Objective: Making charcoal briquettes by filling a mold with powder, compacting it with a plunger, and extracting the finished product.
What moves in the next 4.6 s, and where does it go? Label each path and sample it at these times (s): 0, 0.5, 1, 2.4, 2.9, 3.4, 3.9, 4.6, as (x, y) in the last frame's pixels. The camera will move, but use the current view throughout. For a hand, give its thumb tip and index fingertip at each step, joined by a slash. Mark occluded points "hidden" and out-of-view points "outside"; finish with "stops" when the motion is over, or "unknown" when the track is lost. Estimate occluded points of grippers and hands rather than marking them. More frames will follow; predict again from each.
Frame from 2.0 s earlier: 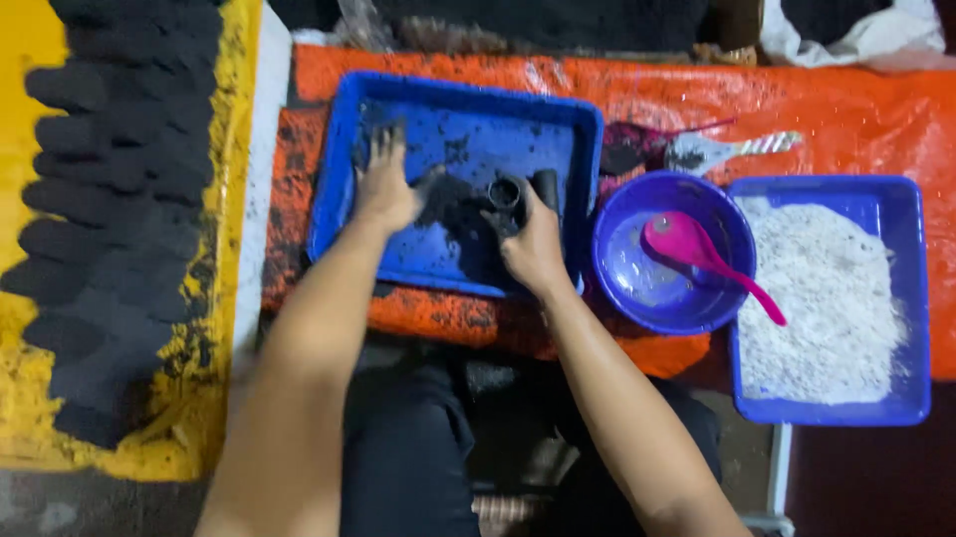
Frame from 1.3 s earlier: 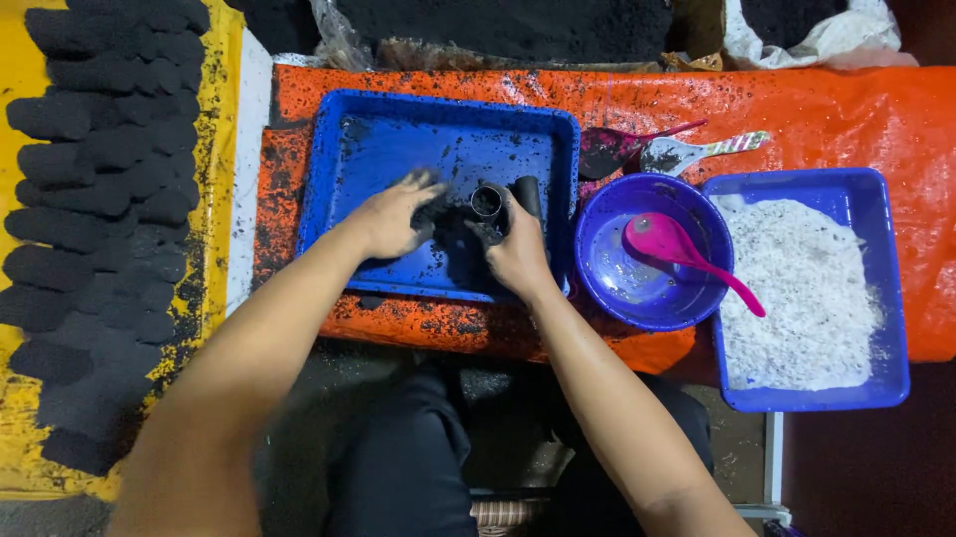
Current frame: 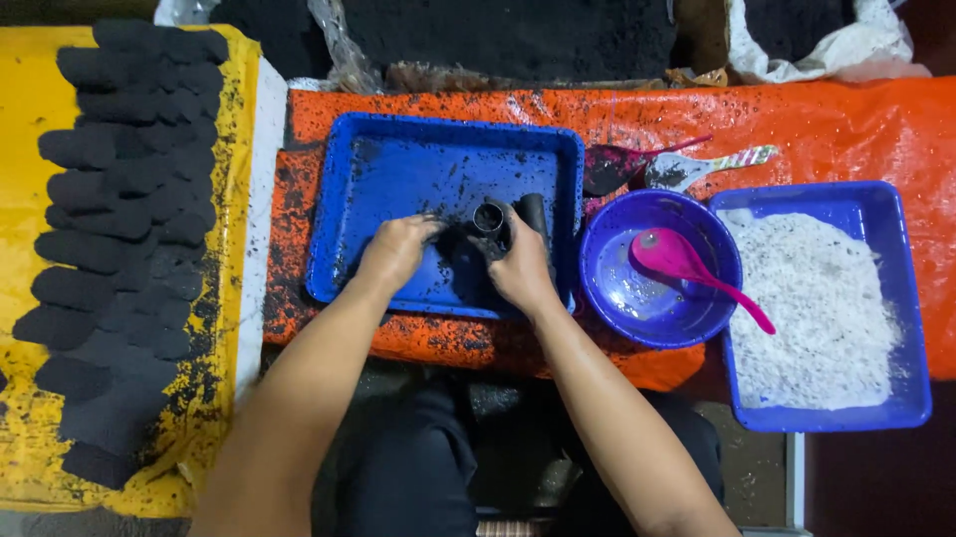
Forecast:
black cylindrical mold tube: (488, 221) (488, 222) (490, 224) (487, 221) (490, 223) (470, 243) (458, 240) (420, 254)
left hand: (422, 235)/(438, 235) (476, 195)/(488, 186) (466, 210)/(489, 217) (499, 214)/(498, 163) (450, 261)/(439, 185) (445, 242)/(459, 180) (476, 248)/(463, 214) (440, 266)/(417, 226)
right hand: (471, 235)/(484, 203) (470, 236)/(482, 208) (473, 238)/(483, 209) (469, 231)/(480, 209) (470, 235)/(485, 206) (457, 252)/(466, 226) (471, 274)/(471, 221) (407, 228)/(408, 181)

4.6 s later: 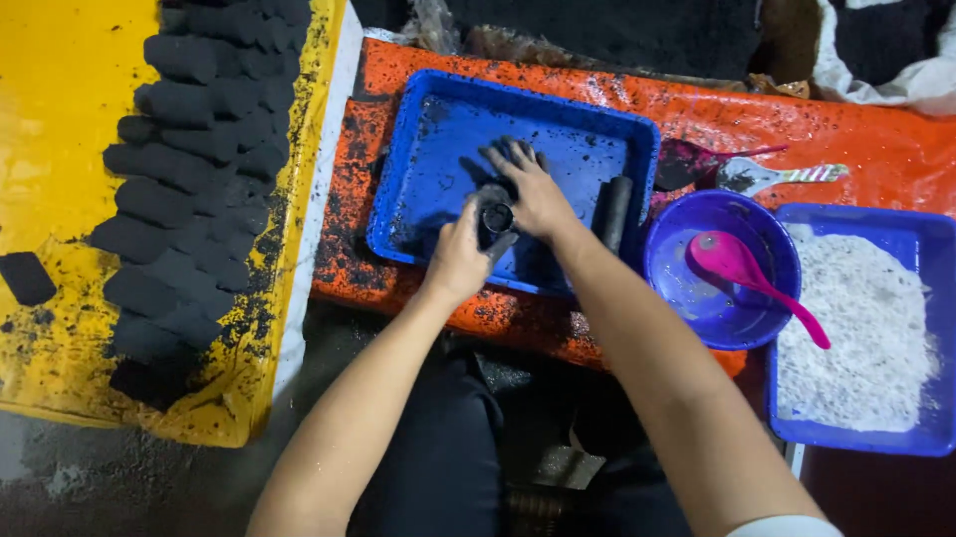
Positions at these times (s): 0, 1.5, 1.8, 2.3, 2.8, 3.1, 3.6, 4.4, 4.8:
black cylindrical mold tube: (496, 221) (487, 201) (487, 199) (487, 201) (489, 200) (489, 200) (486, 209) stops
left hand: (514, 235)/(497, 192) (506, 219)/(497, 186) (506, 218)/(497, 185) (505, 218)/(496, 187) (501, 216)/(495, 186) (490, 220)/(494, 191) (488, 226)/(488, 199) (476, 230)/(487, 212) (477, 231)/(490, 208)
right hand: (479, 194)/(484, 147) (559, 269)/(531, 204) (511, 239)/(522, 147) (562, 248)/(515, 213) (549, 203)/(529, 182) (508, 178)/(500, 163) (511, 203)/(481, 188) (482, 192)/(474, 163) (472, 191)/(481, 185)

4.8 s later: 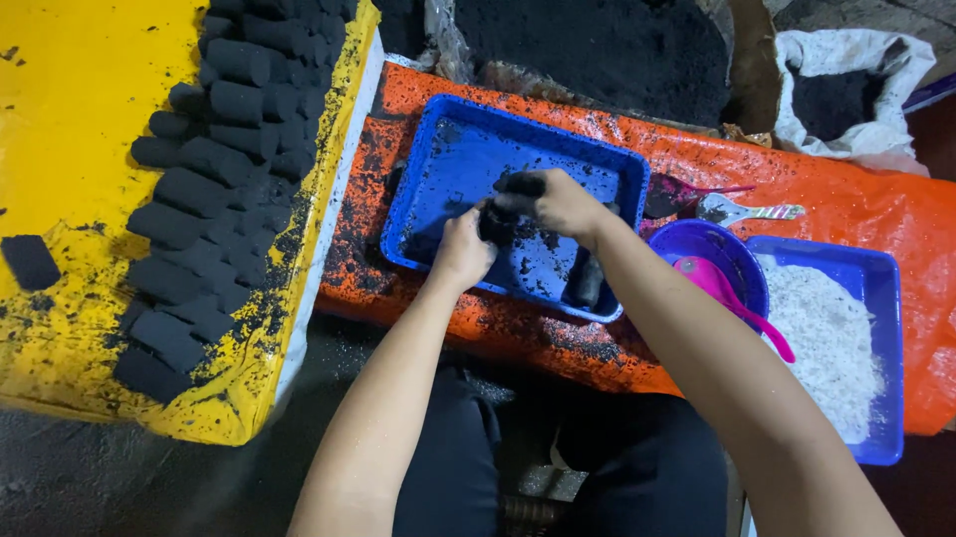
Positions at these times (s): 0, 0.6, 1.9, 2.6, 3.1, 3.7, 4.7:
left hand: (488, 241)/(499, 220) (491, 234)/(499, 209) (504, 233)/(506, 207) stops
right hand: (492, 201)/(498, 197) (484, 217)/(488, 198) (564, 258)/(550, 190) (536, 242)/(553, 174) (494, 216)/(494, 176) (511, 260)/(497, 227) (504, 237)/(502, 188)

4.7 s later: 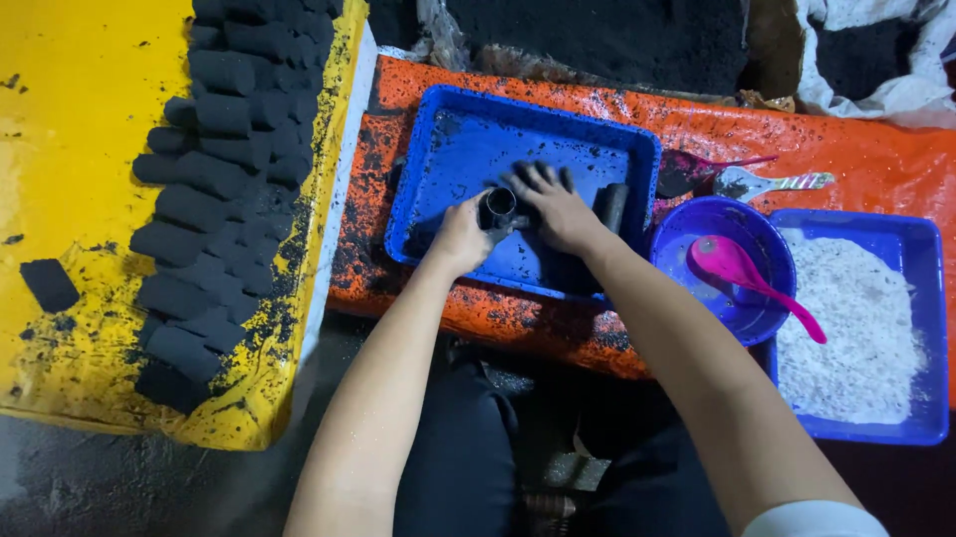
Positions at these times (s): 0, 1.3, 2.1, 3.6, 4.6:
right hand: (511, 226)/(506, 175) (556, 231)/(549, 214) (523, 220)/(494, 199) (517, 253)/(507, 224) (496, 225)/(494, 201)

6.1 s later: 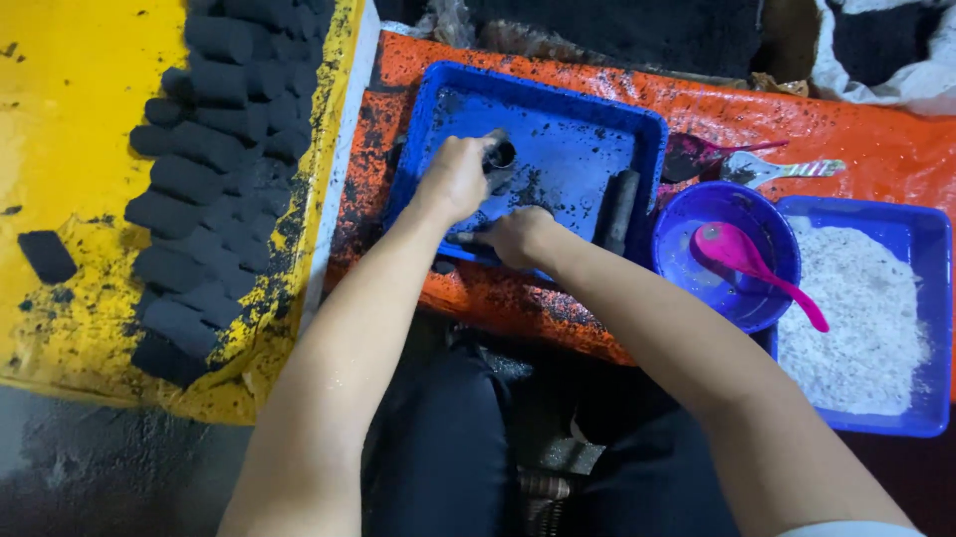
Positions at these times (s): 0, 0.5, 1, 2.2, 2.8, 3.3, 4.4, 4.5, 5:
black cylindrical mold tube: (499, 155) (498, 148) (485, 166) (495, 173) (494, 175) (491, 184) (497, 175) stops
left hand: (481, 172)/(498, 156) (502, 164)/(506, 141) (495, 184)/(501, 154) (498, 193)/(500, 160) (505, 191)/(500, 155) (479, 201)/(494, 182) (511, 194)/(503, 167) stops
right hand: (506, 246)/(476, 242) (534, 233)/(527, 238) (560, 247)/(527, 218) (551, 233)/(527, 200) (563, 173)/(548, 160) (502, 168)/(482, 161) (564, 222)/(530, 195) (579, 235)/(559, 214) (552, 166)/(542, 153)

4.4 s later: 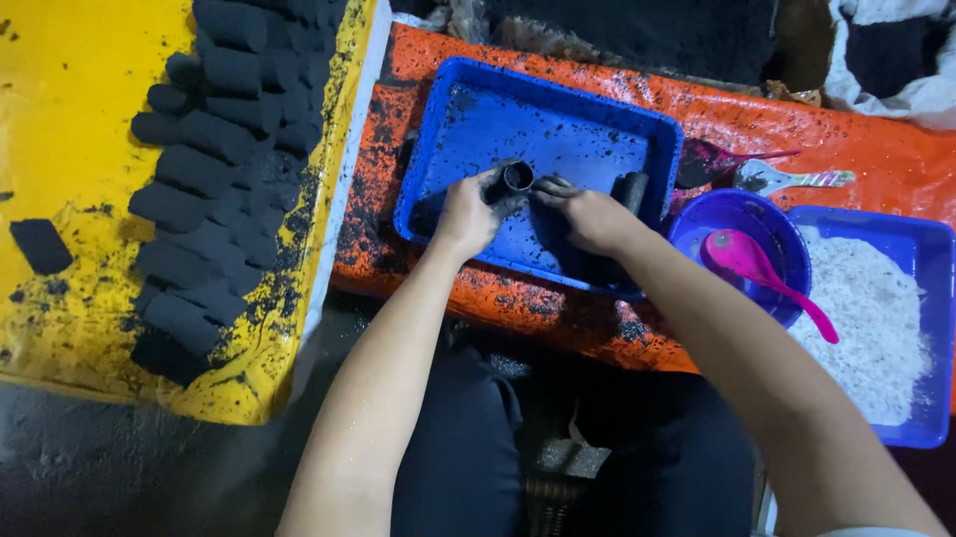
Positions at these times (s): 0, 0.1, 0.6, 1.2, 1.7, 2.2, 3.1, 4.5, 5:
black plunger rod: (632, 197) (632, 197) (632, 197) (632, 197) (614, 217) (581, 123) (528, 143) (524, 132) (538, 123)
left hand: (528, 199)/(520, 171) (527, 199)/(521, 172) (527, 198)/(522, 174) (489, 209)/(503, 179) (529, 200)/(524, 170) (511, 195)/(524, 179) (537, 193)/(526, 166) (550, 182)/(545, 175) (538, 168)/(536, 167)
right hand: (577, 228)/(543, 200) (591, 241)/(570, 219) (568, 172)/(559, 158) (544, 187)/(524, 169) (606, 269)/(584, 262) (606, 90)/(620, 42) (502, 106)/(514, 136) (515, 97)/(514, 135) (523, 91)/(518, 87)

